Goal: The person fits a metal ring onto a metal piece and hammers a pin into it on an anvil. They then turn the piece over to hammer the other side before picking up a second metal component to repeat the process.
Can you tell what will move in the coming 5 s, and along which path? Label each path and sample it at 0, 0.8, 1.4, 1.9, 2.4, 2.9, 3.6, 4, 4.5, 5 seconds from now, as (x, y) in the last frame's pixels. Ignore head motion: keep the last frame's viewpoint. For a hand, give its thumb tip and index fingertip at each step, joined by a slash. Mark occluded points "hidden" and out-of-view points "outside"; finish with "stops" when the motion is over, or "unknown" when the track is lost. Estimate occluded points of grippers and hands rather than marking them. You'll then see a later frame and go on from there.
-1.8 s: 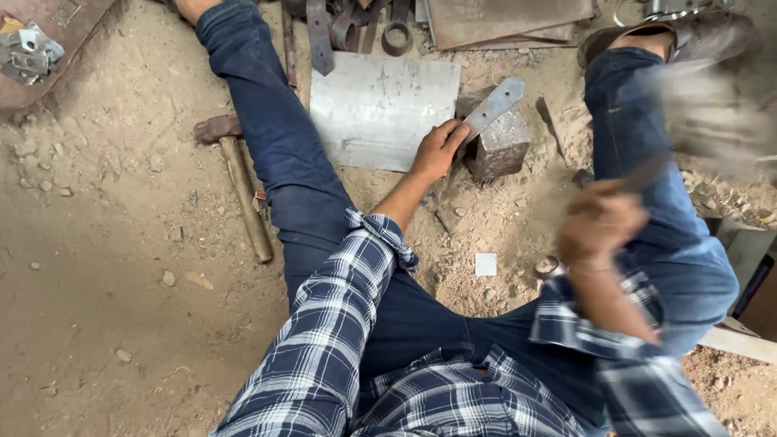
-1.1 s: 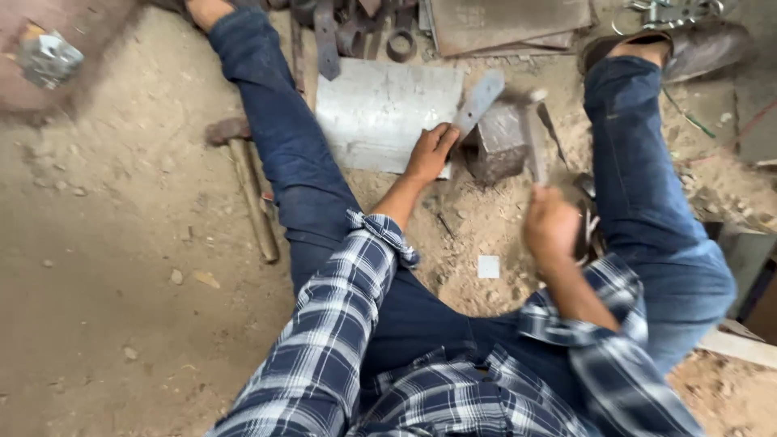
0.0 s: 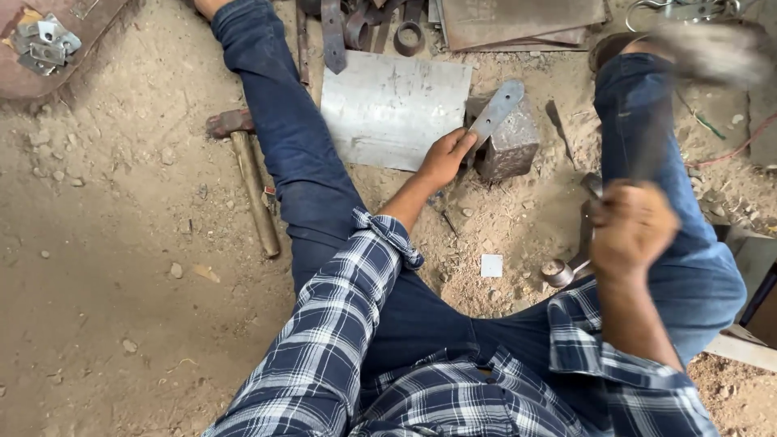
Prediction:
metal-handled hammer: (656, 131) (537, 153) (705, 176) (697, 155) (701, 145) (683, 144) (606, 112) (559, 133) (618, 100) (622, 104)
right hand: (632, 186)/(606, 200) (540, 192)/(530, 202) (651, 203)/(614, 200) (653, 189)/(618, 193) (666, 181)/(627, 178) (648, 178)/(618, 173) (596, 159)/(579, 176) (559, 167)/(551, 190) (607, 148)/(592, 166) (612, 151)/(590, 175)

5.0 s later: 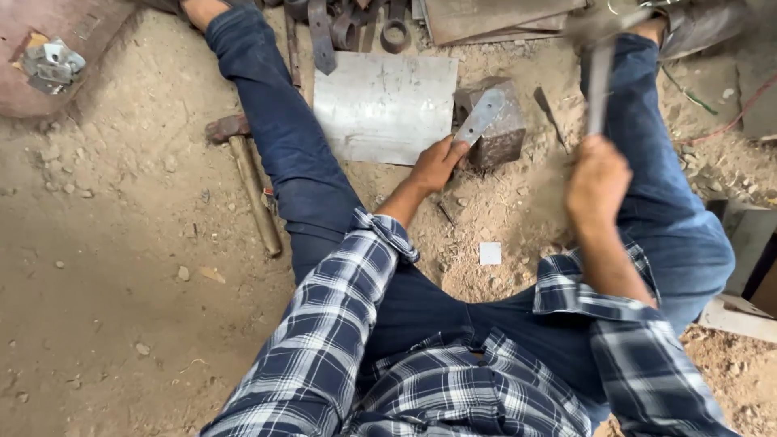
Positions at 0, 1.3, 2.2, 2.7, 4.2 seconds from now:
metal-handled hammer: (599, 90) (528, 132) (598, 114) (541, 130) (528, 138)
right hand: (593, 137)/(574, 162) (545, 159)/(552, 174) (558, 145)/(558, 158) (547, 158)/(551, 160) (530, 177)/(532, 201)

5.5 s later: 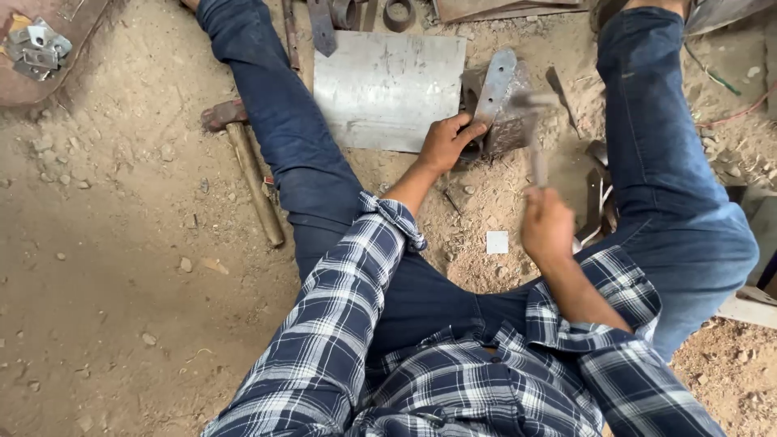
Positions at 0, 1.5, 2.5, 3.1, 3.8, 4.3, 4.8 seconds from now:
flat metal hinge strap with holes: (493, 91) (489, 97) (482, 96) (482, 98) (483, 94) (489, 96) (474, 98)
metal-handled hammer: (537, 151) (631, 76) (666, 93) (738, 130) (563, 135) (528, 143) (533, 127)
left hand: (484, 127)/(475, 134) (478, 131)/(474, 135) (473, 132)/(473, 132) stops
right hand: (539, 188)/(539, 206) (603, 128)/(599, 146) (638, 139)/(619, 156) (691, 142)/(672, 150) (551, 164)/(556, 172) (537, 181)/(543, 181) (543, 161)/(549, 161)

